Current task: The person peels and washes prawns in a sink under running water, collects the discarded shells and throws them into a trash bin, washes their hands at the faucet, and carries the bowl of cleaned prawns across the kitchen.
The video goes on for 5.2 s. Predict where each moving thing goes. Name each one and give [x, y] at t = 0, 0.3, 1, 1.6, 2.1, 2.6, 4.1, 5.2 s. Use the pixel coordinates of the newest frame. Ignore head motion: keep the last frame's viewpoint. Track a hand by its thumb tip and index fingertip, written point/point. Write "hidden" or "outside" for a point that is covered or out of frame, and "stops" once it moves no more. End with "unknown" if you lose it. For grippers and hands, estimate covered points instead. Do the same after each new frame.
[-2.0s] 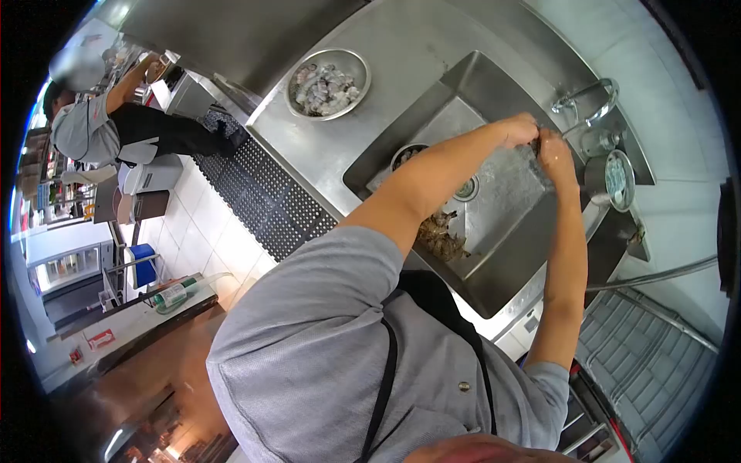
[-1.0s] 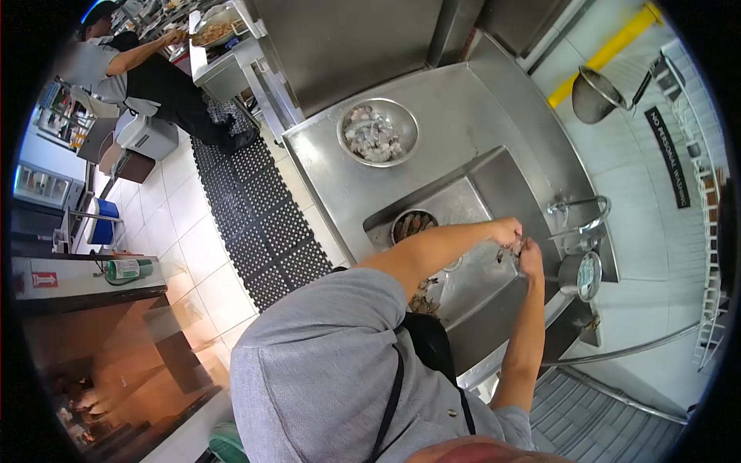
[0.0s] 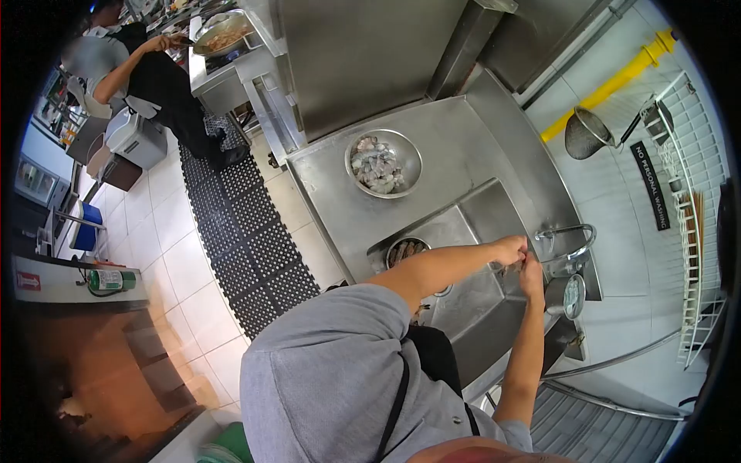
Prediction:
left hand: [524, 258]/[524, 252] [526, 254]/[527, 250] [525, 256]/[523, 258] [530, 248]/[525, 256] [534, 251]/[530, 258] [538, 261]/[527, 264] [528, 265]/[529, 265] [546, 251]/[545, 250]
right hand: [524, 257]/[523, 257] [529, 265]/[523, 261] [532, 264]/[528, 263] [525, 262]/[529, 256] [529, 269]/[531, 266] [524, 266]/[526, 262] [534, 273]/[533, 269] [549, 259]/[545, 261]

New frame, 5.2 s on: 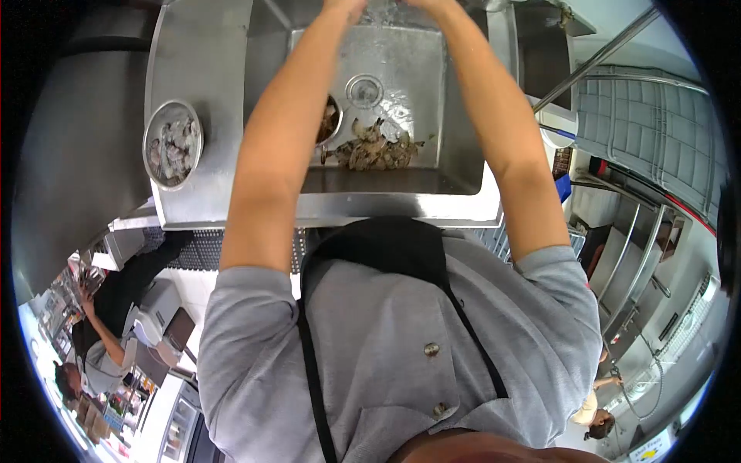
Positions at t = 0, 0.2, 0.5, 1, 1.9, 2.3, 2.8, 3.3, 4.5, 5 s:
steel bowl of peeled prawns: [173, 145] [173, 145] [173, 145] [173, 145] [173, 145] [173, 145] [173, 145] [183, 102] hidden hidden
steel bowl of prawn heads: [326, 119] [326, 119] [326, 119] [326, 119] [326, 119] [326, 119] [326, 119] [326, 119] [313, 115] [298, 43]
peeled prawn: [380, 6] [239, 23] hidden hidden hidden hidden hidden hidden hidden hidden
left hand: outside [239, 27]/[221, 28] [143, 145]/[142, 145] [188, 243]/[186, 243] [223, 263]/[222, 262] [252, 299]/[252, 297] [256, 284]/[256, 282] [230, 260]/[231, 260] [288, 293]/[288, 291] [312, 281]/[314, 283]
right hand: outside outside outside/[353, 0] outside [383, 115]/[383, 115] [327, 113]/[326, 111] [248, 108]/[254, 105] [201, 90]/[205, 86] [332, 108]/[337, 104] [328, 43]/[332, 42]

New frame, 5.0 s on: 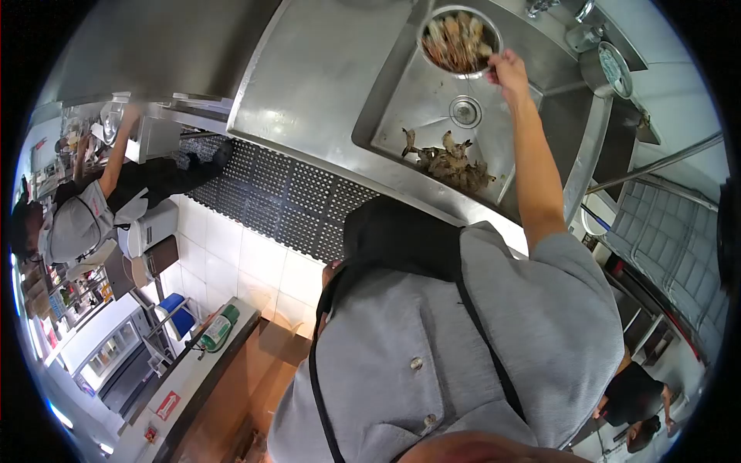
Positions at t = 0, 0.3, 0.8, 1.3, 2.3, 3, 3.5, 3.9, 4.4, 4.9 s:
steel bowl of prawn heads: [460, 42] [371, 29] [332, 9] stops
large pile of prawn shells: [453, 167] [453, 167] [453, 167] [453, 167] [452, 160] [457, 177] [458, 173] [455, 169] [452, 144] [469, 99]
left hand: [341, 261]/[341, 263] [324, 225]/[325, 226] [359, 145]/[353, 138] [418, 113]/[414, 106] [458, 162]/[446, 146] [463, 163]/[451, 154] [464, 158]/[453, 154] [460, 154]/[450, 152] [450, 129]/[444, 130] [460, 82]/[467, 77]
right hand: [487, 56]/[490, 57] [406, 15]/[412, 20] [458, 116]/[453, 108] [460, 117]/[458, 110] [458, 158]/[458, 149] [459, 169]/[458, 171] [458, 157]/[445, 165] [455, 152]/[440, 160] [448, 126]/[437, 132] [469, 82]/[461, 81]

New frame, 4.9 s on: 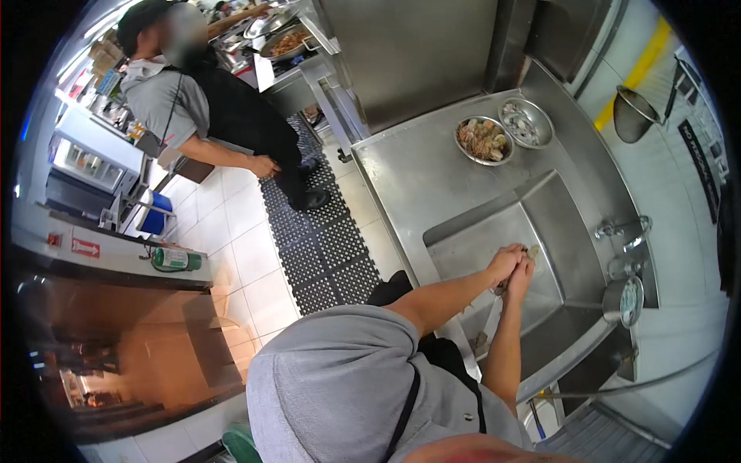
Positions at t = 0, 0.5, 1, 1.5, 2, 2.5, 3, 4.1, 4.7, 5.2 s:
large pile of prawn shells: [515, 267] [516, 248] [516, 259] [498, 395] outside [235, 458] [250, 455] hidden hidden hidden
small clump of prawn shell scraps: [479, 343] [479, 343] [479, 343] [479, 343] [479, 343] [479, 343] [479, 343] [479, 343] [486, 276] [473, 281]
left hand: [519, 251]/[525, 251] [521, 240]/[527, 241] [519, 252]/[532, 259] [491, 402]/[502, 408] outside outside [357, 408]/[364, 402] [434, 232]/[435, 219] stops
right hand: [525, 255]/[520, 251] [527, 238]/[534, 238] [524, 257]/[530, 260] [492, 409]/[503, 411] outside outside [269, 423]/[270, 425] [494, 324]/[501, 327] [461, 285]/[468, 285] [462, 290]/[473, 290]

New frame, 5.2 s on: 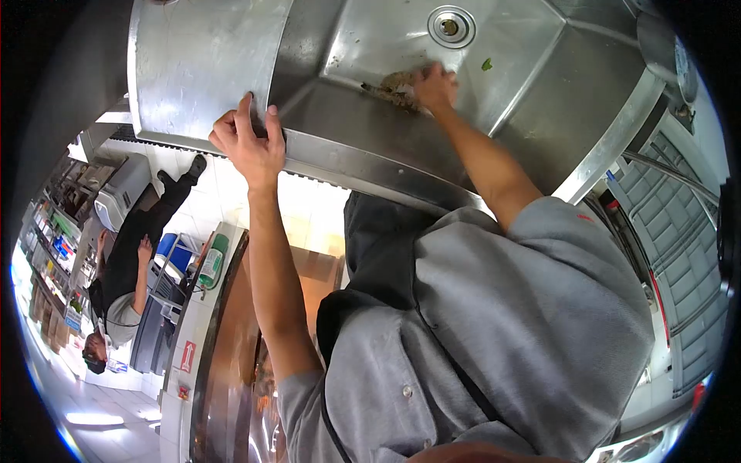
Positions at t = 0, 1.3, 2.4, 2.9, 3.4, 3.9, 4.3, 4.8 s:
small clump of prawn shell scraps: [401, 89] [399, 71] [437, 208] [396, 294] [383, 339] hidden hidden hidden
left hand: [274, 109]/[252, 96] [272, 111]/[253, 97] [274, 132]/[252, 119] [282, 128]/[258, 111] [296, 165]/[267, 156] [424, 187]/[422, 167] unknown
right hand: [408, 79]/[422, 66] [389, 72]/[384, 67] [418, 226]/[413, 200] [398, 299]/[402, 296] [376, 350]/[377, 345] [419, 274]/[418, 271] [496, 288]/[495, 282] [612, 153]/[606, 138]

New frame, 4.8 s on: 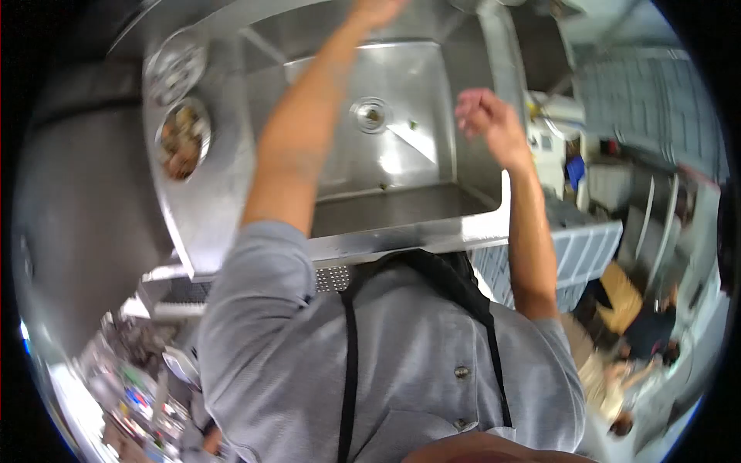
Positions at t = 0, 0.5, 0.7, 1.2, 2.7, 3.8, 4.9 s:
steel bowl of peeled prawns: [176, 67] [176, 67] [176, 67] [176, 67] [319, 220] [340, 300] [256, 243]
small green scrap: [413, 125] [413, 125] [413, 125] [413, 125] [413, 125] [417, 145] hidden
left hand: [406, 1]/outside [289, 72]/[303, 74] [256, 105]/[265, 103] [303, 55]/[316, 52] [322, 268]/[320, 259] [344, 330]/[340, 323] [320, 299]/[315, 293]
right hand: [470, 107]/[463, 103] outside/[337, 4] [345, 5]/[359, 16] [329, 10]/[329, 19] outside [422, 213]/[415, 209] [288, 233]/[287, 225]

